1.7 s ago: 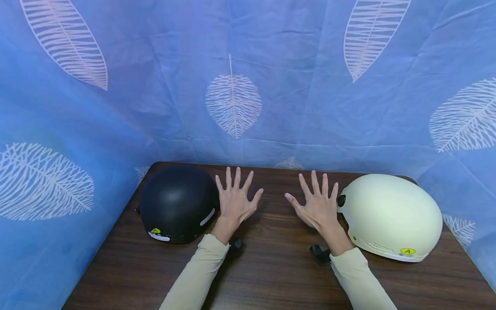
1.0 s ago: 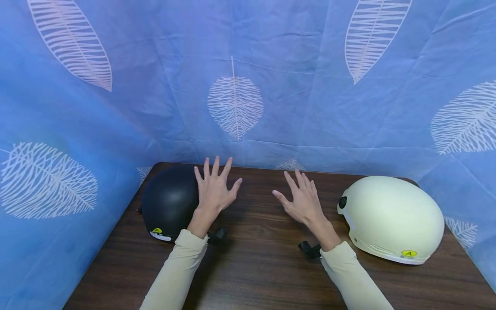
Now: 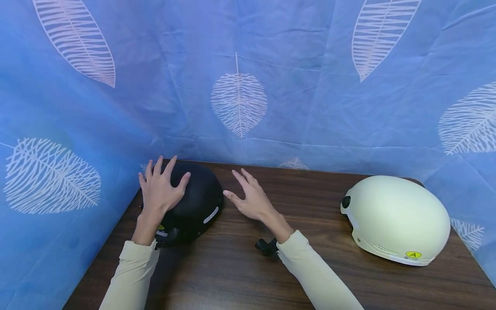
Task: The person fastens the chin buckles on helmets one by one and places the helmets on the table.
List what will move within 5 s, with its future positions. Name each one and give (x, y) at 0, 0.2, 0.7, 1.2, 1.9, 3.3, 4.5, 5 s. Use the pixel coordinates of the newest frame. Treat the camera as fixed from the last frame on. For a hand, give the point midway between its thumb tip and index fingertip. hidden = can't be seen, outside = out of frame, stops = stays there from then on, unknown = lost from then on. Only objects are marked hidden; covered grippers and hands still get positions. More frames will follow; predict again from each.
black helmet: (184, 203) (184, 203) (181, 200) (180, 200) (180, 200) (189, 195) (203, 193) (208, 192)
left hand: (187, 165) (179, 166) (168, 170) (168, 171) (169, 171) (188, 161) (193, 160) (204, 162)
right hand: (234, 181) (223, 181) (202, 183) (195, 190) unknown

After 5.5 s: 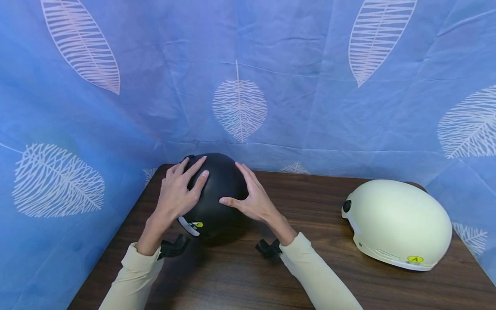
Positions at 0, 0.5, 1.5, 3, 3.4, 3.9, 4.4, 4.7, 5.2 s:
black helmet: (213, 195) (221, 195) (228, 195) (242, 199) (244, 199) (246, 200) (248, 200) stops
left hand: (211, 166) (215, 167) (228, 174) (233, 168) (222, 177) (219, 194) (224, 199) (228, 198) (228, 196)
right hand: (236, 179) (243, 179) (248, 184) (259, 189) (263, 191) (268, 191) (274, 194) (277, 195) (281, 194)

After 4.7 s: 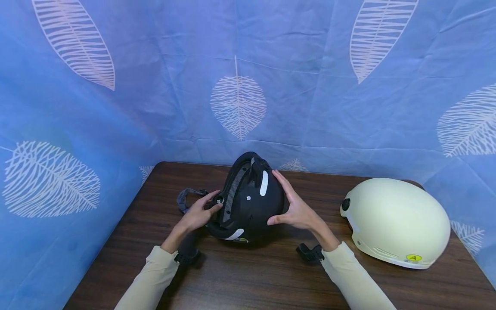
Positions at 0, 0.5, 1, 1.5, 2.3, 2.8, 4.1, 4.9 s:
black helmet: (248, 198) (250, 198) (253, 198) (253, 198) (241, 198) (238, 199) (241, 199) (244, 197)
left hand: (226, 197) (226, 195) (229, 192) (230, 191) (214, 181) (211, 180) (214, 177) (217, 177)
right hand: (276, 194) (281, 193) (281, 173) (280, 175) (277, 179) (275, 186) (263, 198) (268, 201)

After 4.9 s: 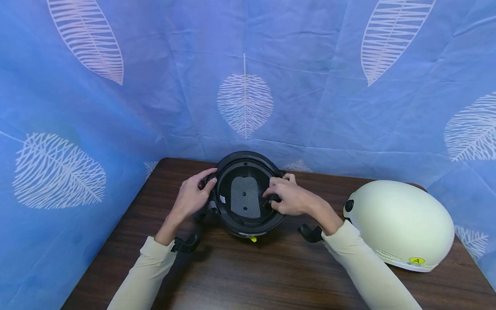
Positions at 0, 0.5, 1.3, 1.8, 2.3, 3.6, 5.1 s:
left hand: (222, 174) (221, 174) (213, 180) (207, 183) (193, 184) (176, 173) (240, 180)

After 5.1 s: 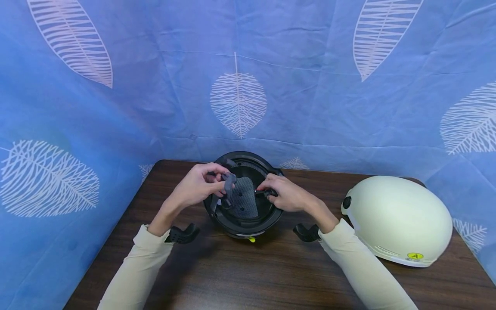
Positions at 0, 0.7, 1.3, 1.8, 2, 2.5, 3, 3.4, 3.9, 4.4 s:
left hand: (235, 181) (238, 179) (243, 173) (247, 187) (241, 187) (235, 177) (237, 176) (243, 169) (246, 169) (247, 166)

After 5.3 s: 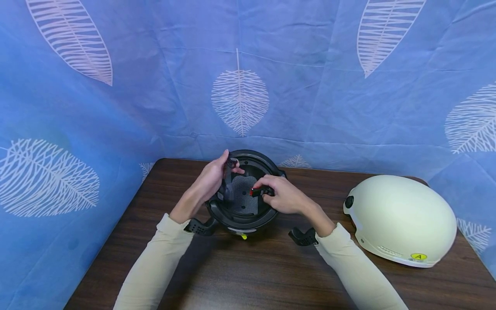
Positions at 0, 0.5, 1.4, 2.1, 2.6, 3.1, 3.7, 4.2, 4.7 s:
left hand: (241, 159) (247, 175) (244, 173) stops
right hand: (263, 192) (263, 191) (261, 188) (260, 180) (261, 181) (261, 180) (262, 175) (257, 178) (257, 177)

